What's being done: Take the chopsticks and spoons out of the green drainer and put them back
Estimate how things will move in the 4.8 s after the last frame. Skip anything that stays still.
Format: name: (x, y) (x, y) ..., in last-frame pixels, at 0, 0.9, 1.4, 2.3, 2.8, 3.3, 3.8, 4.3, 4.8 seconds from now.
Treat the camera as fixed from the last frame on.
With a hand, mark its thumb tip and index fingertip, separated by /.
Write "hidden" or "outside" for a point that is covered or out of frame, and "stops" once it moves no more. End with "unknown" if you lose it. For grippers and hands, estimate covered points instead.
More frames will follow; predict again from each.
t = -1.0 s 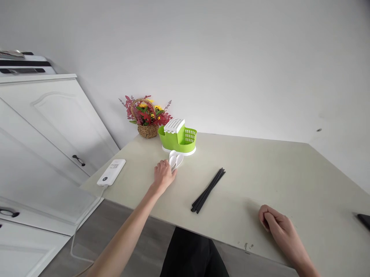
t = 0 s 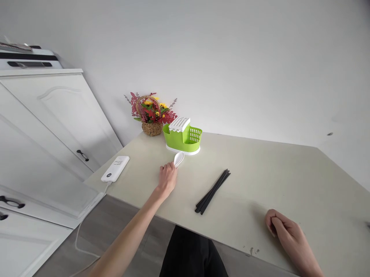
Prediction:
green plastic drainer: (183, 138) (183, 138) (183, 138) (183, 138) (187, 135) (197, 138) (247, 149) stops
bunch of white spoons: (177, 162) (246, 186) (249, 188) (254, 194) (247, 198) stops
left hand: (176, 168)/(175, 169) (240, 195)/(239, 198) (238, 201)/(247, 188) (238, 206)/(247, 190) (201, 124)/(193, 114) (208, 130)/(203, 123) (267, 146)/(264, 136) (207, 170)/(202, 180) (210, 194)/(202, 194)
right hand: (271, 220)/(274, 233) (270, 219)/(273, 229) (271, 218)/(272, 229) (271, 214)/(272, 227) (271, 215)/(270, 227) (270, 214)/(269, 226) stops

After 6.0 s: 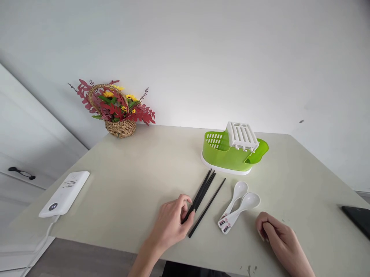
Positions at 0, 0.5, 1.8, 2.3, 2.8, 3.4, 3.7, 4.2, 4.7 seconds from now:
pair of black chopsticks: (197, 196) (196, 194) (200, 196) (201, 192) (200, 211) (172, 232) (166, 190) (165, 187) (165, 185)
left hand: (192, 212)/(192, 207) (190, 211)/(190, 208) (195, 215)/(198, 208) (195, 216)/(199, 205) (200, 225)/(199, 215) (178, 249)/(173, 233) (175, 218)/(174, 220) (173, 196)/(174, 202) (172, 193)/(172, 198)
right hand: (262, 225)/(263, 236) (261, 228)/(263, 238) (261, 226)/(263, 237) (263, 225)/(264, 237) (259, 236)/(265, 252) (173, 220)/(183, 239) (165, 201)/(174, 211) (161, 169)/(172, 176) (157, 170)/(173, 178)

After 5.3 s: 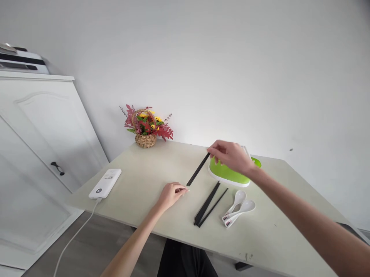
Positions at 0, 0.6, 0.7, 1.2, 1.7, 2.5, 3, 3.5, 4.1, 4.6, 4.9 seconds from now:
pair of black chopsticks: (198, 169) (233, 140) (231, 144) (227, 144) (223, 147) stops
pair of black chopsticks: (207, 203) (207, 203) (207, 203) (207, 203) (207, 203) (207, 203) (203, 208) (193, 200) (188, 185) (187, 174) (187, 173)
left hand: (189, 190)/(187, 193) (186, 185)/(186, 190) (186, 185)/(186, 190) (186, 185)/(186, 191) (186, 185)/(186, 191) (185, 186)/(185, 192) (185, 186)/(185, 192) (185, 187)/(186, 192) (184, 189)/(184, 191) (182, 184)/(187, 187) (182, 184)/(188, 182)
right hand: (207, 149)/(212, 156) (238, 121)/(244, 128) (236, 128)/(240, 133) (229, 131)/(233, 132) (221, 149)/(231, 142) (222, 188)/(219, 189) (214, 191)/(213, 195) (205, 188)/(206, 190) (196, 180)/(195, 181) (188, 167)/(192, 169) (184, 163)/(190, 168)

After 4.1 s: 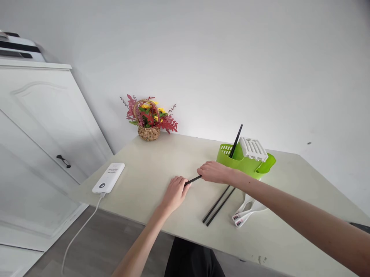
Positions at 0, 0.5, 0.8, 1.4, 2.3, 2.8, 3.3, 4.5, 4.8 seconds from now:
pair of black chopsticks: (194, 179) (192, 169) (192, 169) (191, 171) (194, 171) (245, 117) (233, 140) (242, 138) (242, 138)
pair of black chopsticks: (219, 205) (219, 205) (219, 205) (219, 205) (219, 205) (219, 205) (219, 205) (213, 207) (201, 193)
left hand: (190, 184)/(189, 187) (188, 180)/(193, 182) (188, 181)/(194, 178) (191, 183)/(195, 181) (192, 186)/(194, 186) (188, 180)/(189, 185) (190, 181)/(190, 187) (190, 181)/(190, 188) (194, 184)/(194, 190)
right hand: (202, 175)/(201, 177) (195, 163)/(199, 165) (191, 158)/(197, 163) (191, 159)/(197, 165) (198, 152)/(202, 159) (264, 91)/(269, 100) (235, 126)/(238, 131) (231, 187)/(229, 192) (220, 182)/(221, 183)

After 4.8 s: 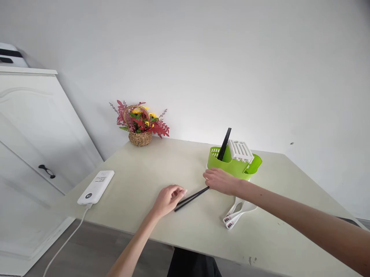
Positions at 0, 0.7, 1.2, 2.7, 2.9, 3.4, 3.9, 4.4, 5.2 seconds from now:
pair of black chopsticks: (193, 198) (187, 177) (185, 177) (221, 145) (220, 146) (220, 142) stops
right hand: (211, 185)/(212, 187) (188, 171)/(193, 172) (179, 167)/(190, 172) (225, 129)/(228, 133) (221, 131)/(223, 136) (236, 106)/(233, 108) (254, 196)/(250, 197) (258, 214)/(245, 202) (256, 206)/(246, 199)

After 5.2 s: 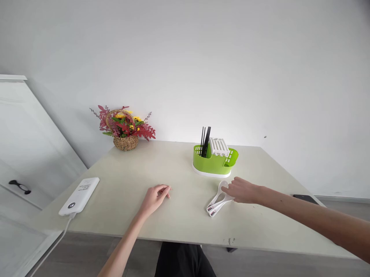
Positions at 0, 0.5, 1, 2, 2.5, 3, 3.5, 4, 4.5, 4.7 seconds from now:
white spoon: (222, 202) (220, 198) (201, 143) (201, 149) (196, 153) (197, 152) (194, 147) stops
right hand: (236, 197)/(227, 191) (231, 193)/(228, 192) (208, 161)/(214, 163) (202, 155)/(206, 150) (196, 157)/(199, 154) (193, 152)/(196, 151) (193, 153)/(195, 149) (204, 152)/(199, 151) (240, 191)/(230, 188) (240, 193)/(230, 190)

